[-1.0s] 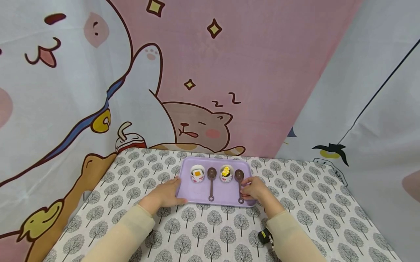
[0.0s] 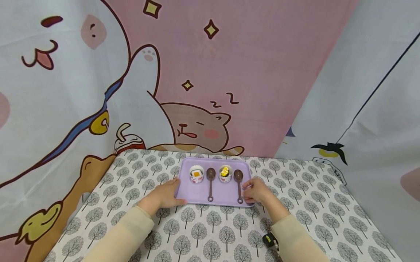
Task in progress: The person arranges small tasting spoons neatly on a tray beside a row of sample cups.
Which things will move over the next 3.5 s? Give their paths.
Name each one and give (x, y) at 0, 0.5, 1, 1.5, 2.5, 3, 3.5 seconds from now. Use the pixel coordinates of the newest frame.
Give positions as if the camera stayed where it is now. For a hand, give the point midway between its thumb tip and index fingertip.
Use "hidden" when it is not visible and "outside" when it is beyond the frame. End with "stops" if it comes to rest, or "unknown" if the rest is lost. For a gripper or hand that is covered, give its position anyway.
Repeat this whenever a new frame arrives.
right hand: (248, 193) (251, 195) (254, 196) (258, 199) (279, 194) (298, 182) unknown

